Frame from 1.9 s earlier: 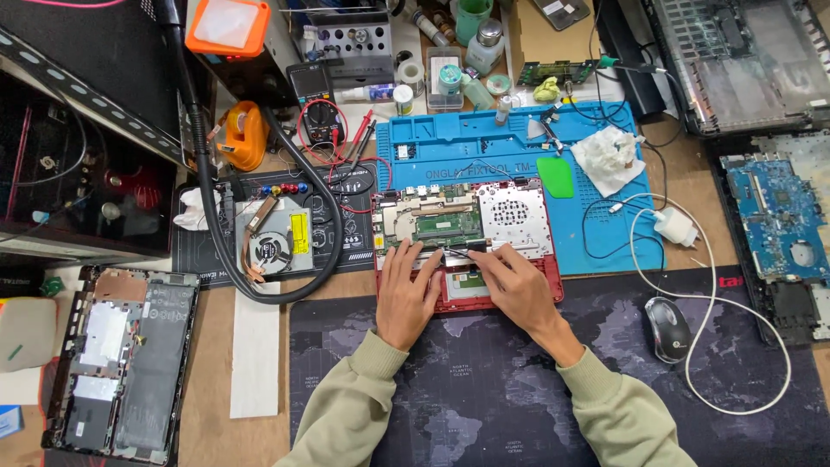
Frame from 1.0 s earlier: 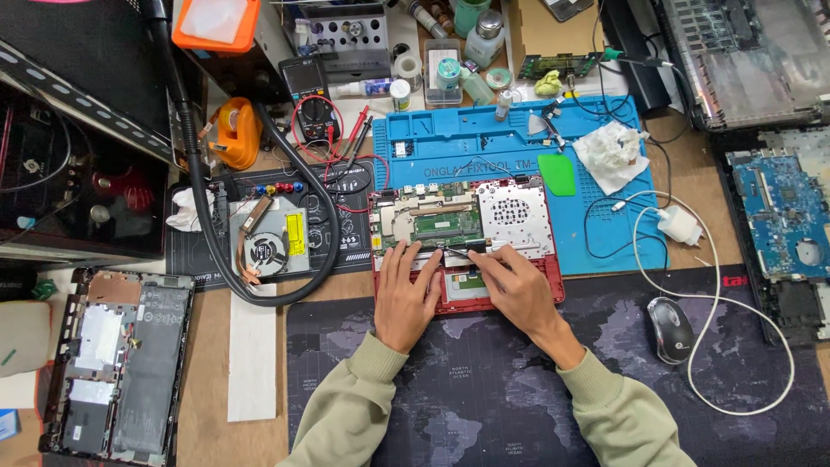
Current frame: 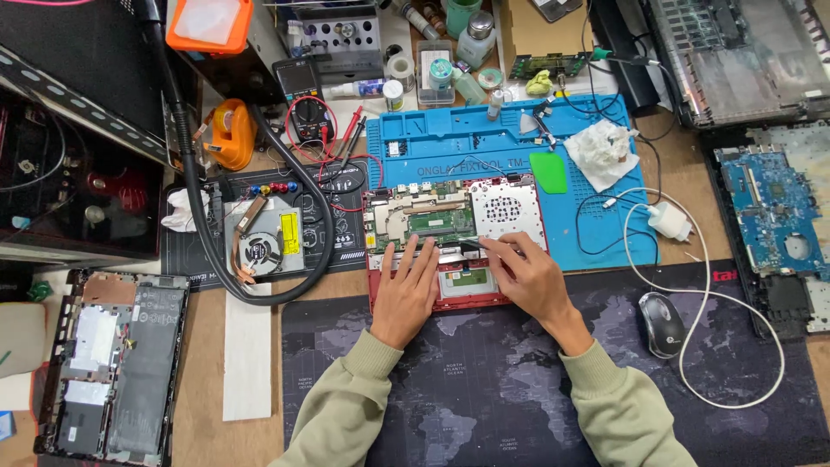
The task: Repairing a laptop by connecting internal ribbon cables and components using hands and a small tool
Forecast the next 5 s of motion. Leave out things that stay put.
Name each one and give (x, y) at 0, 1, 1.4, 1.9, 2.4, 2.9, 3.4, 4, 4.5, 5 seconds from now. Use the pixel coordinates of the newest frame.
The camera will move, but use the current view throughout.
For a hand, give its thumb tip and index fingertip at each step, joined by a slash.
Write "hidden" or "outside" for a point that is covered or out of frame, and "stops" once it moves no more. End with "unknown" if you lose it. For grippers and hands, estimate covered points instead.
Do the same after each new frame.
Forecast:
metal tweezers: (480, 246) (498, 233) (496, 231) (512, 243) stops
left hand: (436, 273)/(440, 249) (441, 275)/(440, 250) (441, 279)/(442, 259) (436, 276)/(439, 262) (438, 270)/(444, 258) (459, 270)/(464, 256) (458, 271)/(464, 254) (458, 270)/(462, 254) (458, 270)/(462, 253) (467, 259)/(458, 248)
right hand: (491, 254)/(482, 246) (507, 239)/(494, 231) (509, 238)/(494, 229) (526, 254)/(513, 240) (536, 253)/(506, 245) (529, 254)/(503, 248) (526, 256)/(501, 253) stops

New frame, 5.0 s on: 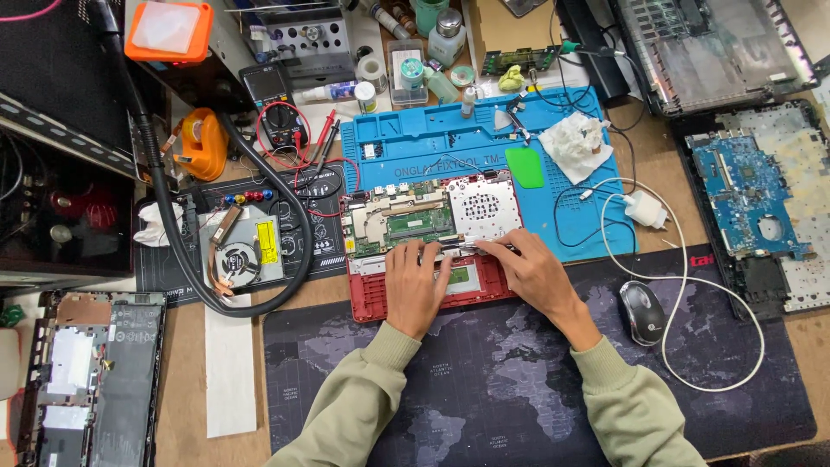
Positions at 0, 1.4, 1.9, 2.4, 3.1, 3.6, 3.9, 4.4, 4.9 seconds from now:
metal tweezers: (493, 245) (490, 225) (482, 232) (482, 233) (484, 231) (484, 233) (489, 227) (484, 230) (482, 230)
left hand: (447, 258)/(438, 248) (449, 251)/(435, 246) (450, 250)/(435, 247) (450, 250)/(435, 246) (451, 250)/(438, 245) (451, 244)/(438, 242) (447, 238)/(442, 242) (449, 236)/(442, 241) (442, 243)/(444, 241)
right hand: (502, 251)/(480, 247) (474, 232)/(465, 221) (471, 236)/(467, 231) (471, 236)/(467, 233) (470, 236)/(468, 235) (472, 236)/(468, 233) (476, 231)/(473, 229) (472, 234)/(469, 234) (470, 234)/(466, 235)

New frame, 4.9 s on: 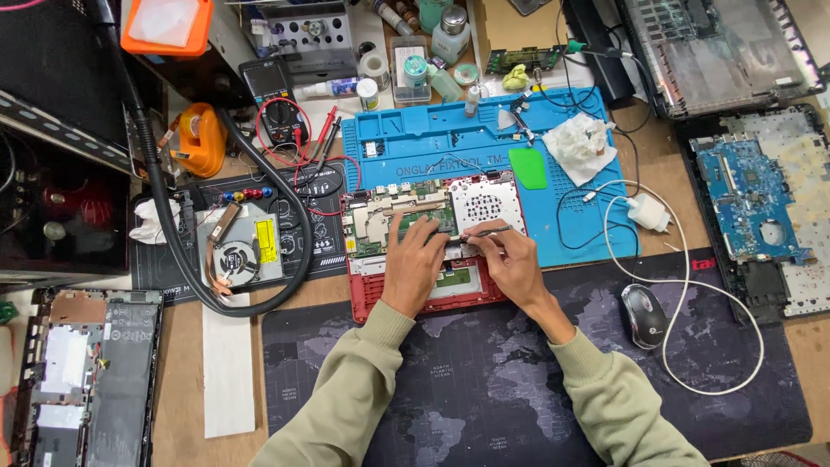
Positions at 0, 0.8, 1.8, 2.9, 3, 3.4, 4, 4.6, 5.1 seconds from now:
red laptop chassis with motherboard: (438, 244) (438, 244) (438, 244) (419, 254) (406, 258) (405, 244) (443, 221) (435, 222) (435, 222)
metal tweezers: (486, 232) (486, 231) (428, 170) hidden hidden hidden (462, 294) (477, 243) (416, 297)
left hand: (444, 244)/(446, 241) (442, 246)/(447, 239) (458, 340)/(473, 322) (366, 288)/(369, 264) (338, 264)/(330, 248) (388, 163)/(385, 183) (448, 160)/(456, 149) (350, 231)/(365, 219) (363, 290)/(374, 288)
right hand: (474, 236)/(470, 236) (473, 235)/(469, 235) (437, 194)/(449, 203) (456, 195)/(458, 177) (464, 223)/(468, 215) (457, 299)/(447, 309) (463, 280)/(454, 299) (468, 257)/(452, 253) (398, 300)/(398, 291)

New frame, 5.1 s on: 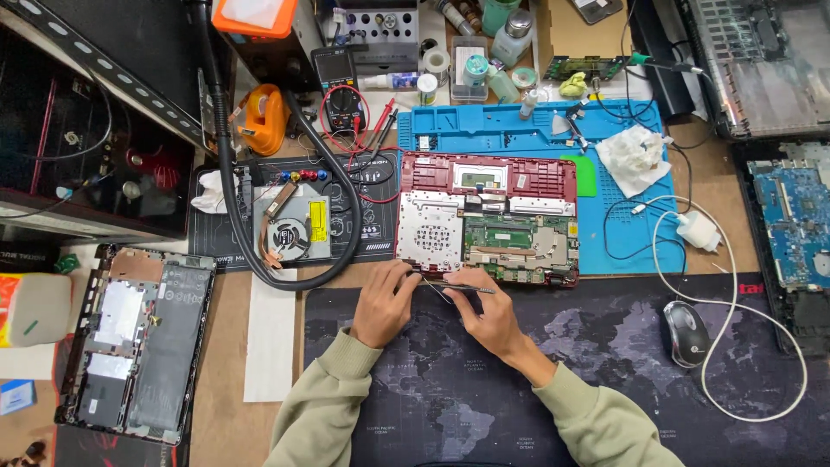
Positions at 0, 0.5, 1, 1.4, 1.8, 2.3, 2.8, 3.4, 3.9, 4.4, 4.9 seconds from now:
metal tweezers: (464, 288) (461, 293) (471, 292) (470, 292) (490, 287) (471, 287) (474, 280) (478, 276) (479, 296) stops
right hand: (446, 290)/(447, 280) (442, 291)/(444, 287) (449, 286)/(449, 283) (449, 285)/(446, 281) (465, 279)/(467, 276) (449, 285)/(450, 280) (455, 279)/(456, 273) (456, 278)/(458, 271) (459, 292)/(460, 285) stops

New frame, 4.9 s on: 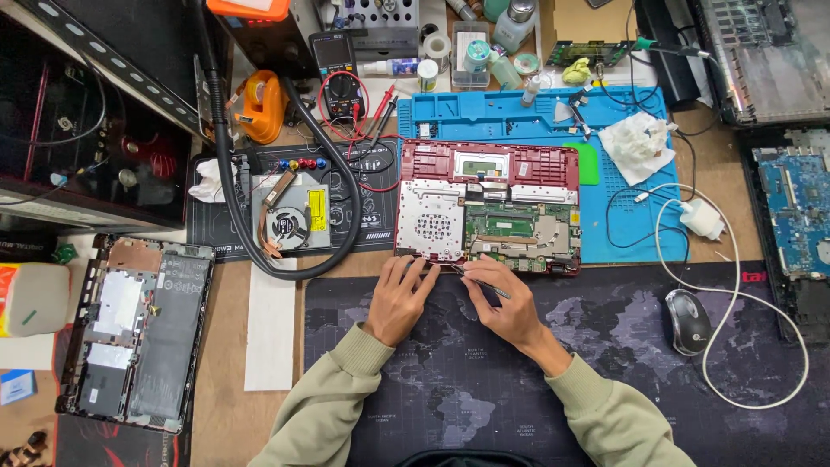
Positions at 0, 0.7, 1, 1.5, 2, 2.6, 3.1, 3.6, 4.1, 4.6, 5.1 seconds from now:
metal tweezers: (485, 284) (488, 265) (489, 264) (491, 271) (493, 295) (489, 284) (490, 282) (489, 283) (488, 274) (493, 277) (525, 248)
left hand: (415, 273)/(436, 268) (414, 274)/(441, 265) (414, 275)/(440, 266) (414, 273)/(440, 266) (416, 275)/(441, 267) (417, 274)/(441, 266) (416, 274)/(442, 265) (418, 274)/(441, 266) (419, 274)/(441, 267) (422, 276)/(440, 265) (436, 278)/(459, 268)
right hand: (464, 278)/(463, 276) (473, 267)/(477, 264) (473, 266)/(478, 264) (470, 270)/(472, 268) (469, 278)/(461, 279) (472, 277)/(466, 278) (471, 276)/(469, 274) (467, 275)/(465, 274) (468, 271)/(469, 267) (472, 274)/(473, 270) (514, 251)/(519, 246)

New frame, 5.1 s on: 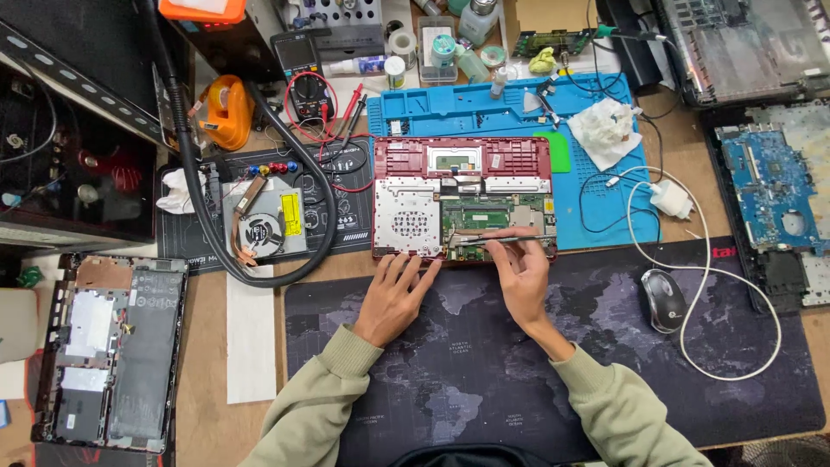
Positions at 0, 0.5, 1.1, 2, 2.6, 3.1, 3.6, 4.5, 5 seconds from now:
metal tweezers: (501, 239) (496, 241) (485, 255) (487, 260) (484, 261) (496, 250) (496, 249) (500, 251) (517, 250)
left hand: (416, 275)/(437, 264) (415, 275)/(438, 262) (417, 274)/(436, 263) (435, 256)/(432, 254) (432, 258)/(429, 257) (444, 240)/(440, 241) (449, 240)/(443, 243) (434, 216)/(432, 208) (410, 237)/(416, 228)
right hand: (491, 242)/(495, 237) (474, 244)/(477, 241) (463, 258)/(467, 256) (468, 258)/(471, 257) (465, 261)/(466, 260) (482, 248)/(483, 246) (480, 249)/(482, 246) (475, 247)/(478, 246) (500, 248)/(496, 249)

